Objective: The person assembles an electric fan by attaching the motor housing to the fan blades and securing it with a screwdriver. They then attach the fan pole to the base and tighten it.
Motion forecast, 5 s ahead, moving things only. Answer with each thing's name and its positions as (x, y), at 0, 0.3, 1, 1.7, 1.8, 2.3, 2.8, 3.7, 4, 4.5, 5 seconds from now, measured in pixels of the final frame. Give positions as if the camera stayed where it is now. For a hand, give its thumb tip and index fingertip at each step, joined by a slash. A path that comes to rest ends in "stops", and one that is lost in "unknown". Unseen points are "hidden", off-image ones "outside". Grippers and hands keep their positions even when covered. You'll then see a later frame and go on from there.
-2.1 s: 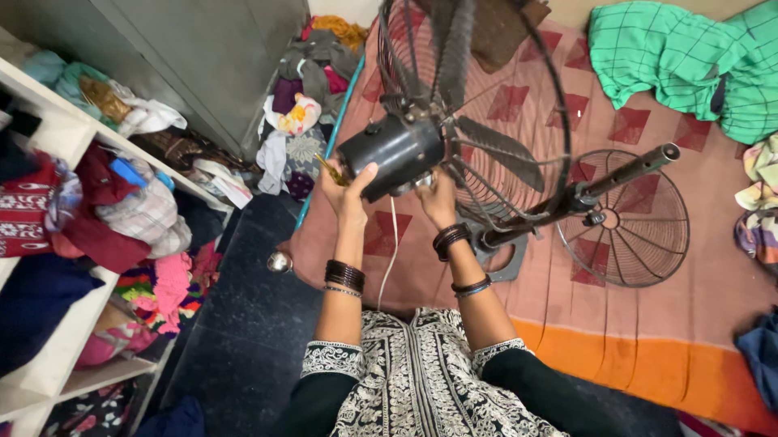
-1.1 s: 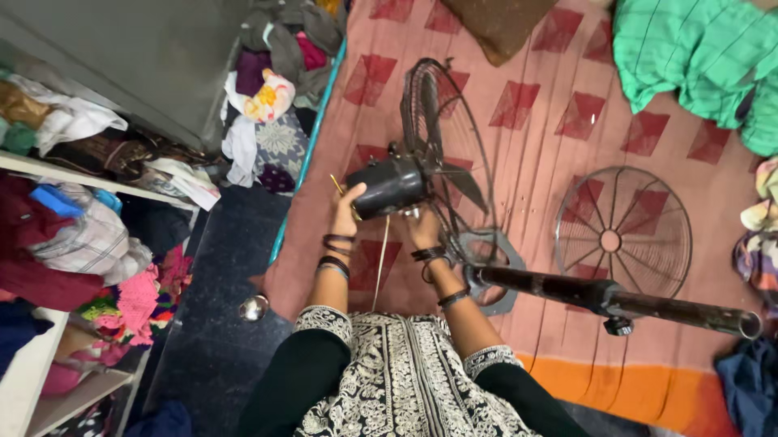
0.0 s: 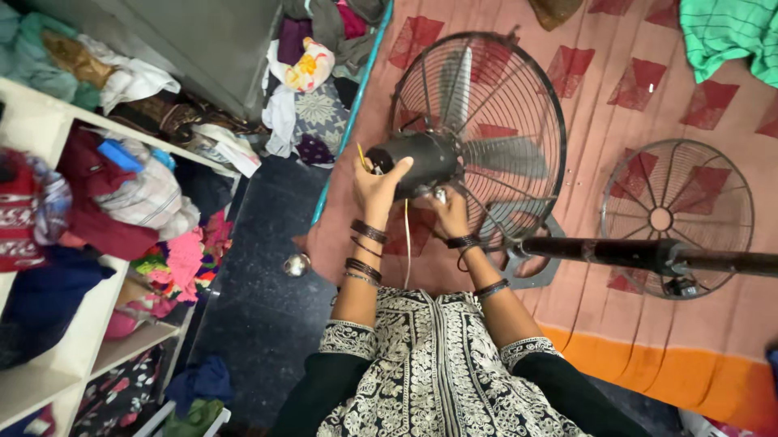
fan head with black motor, blades and wire guard: (452, 154) (421, 167) (410, 207) (405, 198) (405, 198) (407, 201) (409, 217) (408, 222) stops
small yellow screwdriver: (363, 159) (362, 160) (393, 196) (419, 226) (421, 221) (439, 216) (433, 217) stops
left hand: (408, 161)/(373, 155) (410, 169)/(362, 167) (417, 212)/(389, 200) (404, 201)/(419, 200) (413, 208)/(423, 207) (392, 212)/(390, 201) (412, 220)/(416, 185) (413, 231)/(421, 198) stops
right hand: (425, 192)/(430, 193) (401, 204)/(406, 205) (400, 232)/(412, 222) (444, 220)/(438, 217) (430, 227)/(426, 221) (447, 222)/(442, 216) (436, 220)/(443, 217) stops

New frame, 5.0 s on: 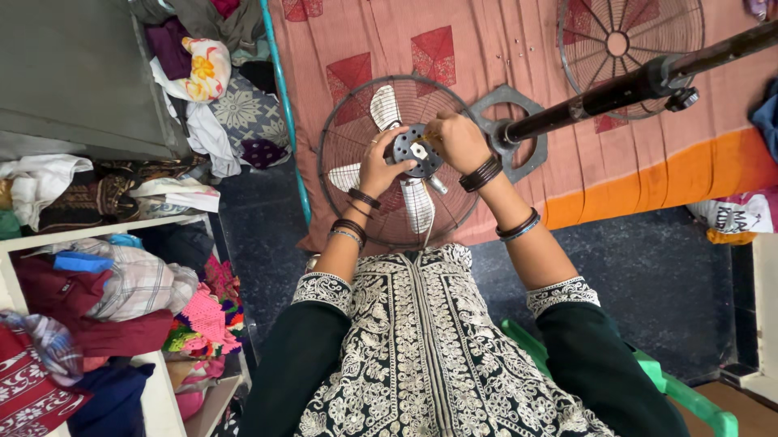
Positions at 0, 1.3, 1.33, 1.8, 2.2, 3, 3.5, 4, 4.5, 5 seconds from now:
left hand: (417, 163)/(407, 127) (415, 164)/(404, 123) (415, 165)/(405, 123) (416, 164)/(404, 125) (413, 165)/(405, 124) (416, 166)/(406, 125) (417, 165)/(408, 129) (415, 164)/(409, 128) (410, 143)/(412, 140) (417, 143)/(416, 137)
right hand: (430, 137)/(430, 134) (413, 143)/(419, 144) (414, 144)/(419, 144) (413, 145)/(418, 147) (415, 145)/(419, 144) (422, 148)/(412, 137) (418, 146)/(423, 138) (419, 149)/(416, 142) (432, 153)/(432, 135) (437, 147)/(439, 133)

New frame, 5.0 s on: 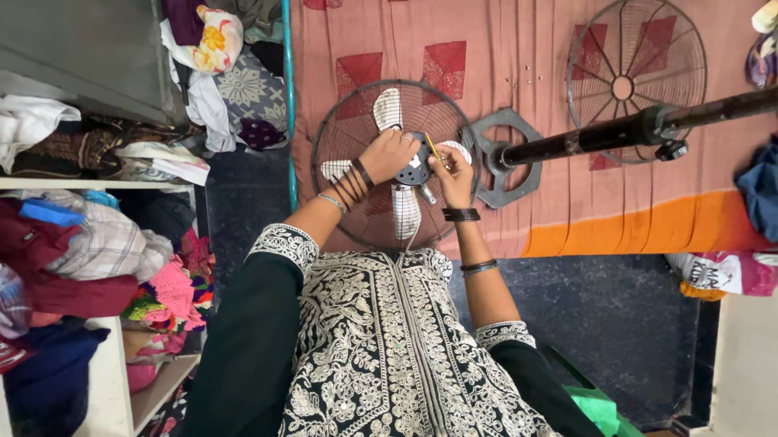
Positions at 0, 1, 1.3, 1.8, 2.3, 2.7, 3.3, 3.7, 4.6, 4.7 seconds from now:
fan head with black motor, blades and wire guard: (405, 161) (408, 161) (409, 163) (415, 159) (416, 158) (416, 149) stops
small yellow screwdriver: (435, 152) (436, 150) (434, 150) (436, 142) (435, 140) (438, 147) (425, 155) (415, 158) (414, 151) (414, 151)
left hand: (410, 149)/(410, 143) (408, 150)/(409, 141) (405, 151)/(412, 140) (418, 134)/(415, 131) (412, 135)/(406, 133) (395, 142)/(393, 139) (399, 143)/(397, 142) (400, 145)/(399, 145) stops
right hand: (428, 156)/(433, 143) (430, 154)/(433, 142) (429, 152)/(431, 141) (431, 144)/(432, 134) (432, 144)/(432, 132) (426, 149)/(429, 140) (421, 160)/(426, 151) stops

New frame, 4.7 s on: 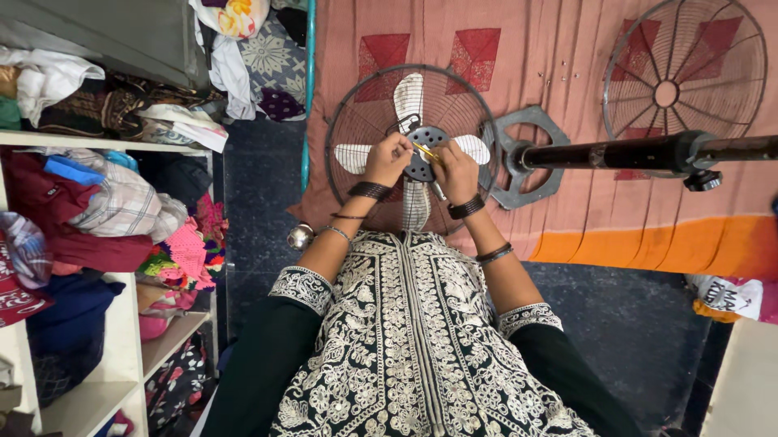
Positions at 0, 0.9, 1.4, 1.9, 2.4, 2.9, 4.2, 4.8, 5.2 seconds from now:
small yellow screwdriver: (425, 151) (455, 156) (449, 151) (472, 156) (456, 177) (425, 186) (403, 141) (408, 118) (409, 120)
left hand: (413, 147)/(411, 146) (415, 147)/(409, 144) (410, 140)/(406, 136) (419, 144)/(416, 158) (428, 164)/(426, 164) (408, 189)/(406, 160) (390, 145)/(395, 144) (394, 125)/(402, 128) (396, 128)/(400, 128)
right hand: (433, 160)/(433, 152) (447, 160)/(450, 156) (439, 155)/(445, 150) (468, 162)/(462, 167) (447, 189)/(444, 180) (412, 194)/(413, 187) (394, 151)/(394, 147) (399, 129)/(400, 128) (402, 130)/(407, 131)

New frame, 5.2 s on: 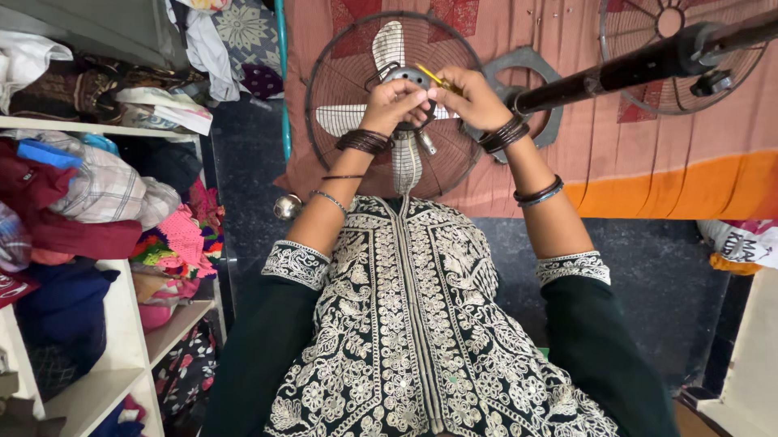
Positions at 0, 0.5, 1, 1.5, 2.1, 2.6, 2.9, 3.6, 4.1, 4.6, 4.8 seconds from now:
small yellow screwdriver: (438, 80) (456, 81) (450, 84) (460, 80) (446, 86) (443, 91) (441, 92) (444, 98) (416, 101) stops
left hand: (424, 91)/(427, 92) (404, 87)/(409, 74) (411, 95)/(410, 89) (412, 97)/(413, 91) (408, 91)/(406, 79) (409, 91)/(412, 86) (410, 93)/(413, 88) (408, 91)/(411, 85) (407, 92)/(415, 83) (409, 97)/(417, 83) (410, 102)/(411, 84)
right hand: (431, 92)/(436, 93) (452, 96)/(452, 93) (452, 102)/(442, 92) (461, 96)/(457, 78) (450, 99)/(447, 88) (446, 104)/(444, 90) (445, 105)/(444, 91) (441, 109)/(446, 99) (425, 107)/(424, 99) (429, 111)/(426, 98) (430, 110)/(426, 99)

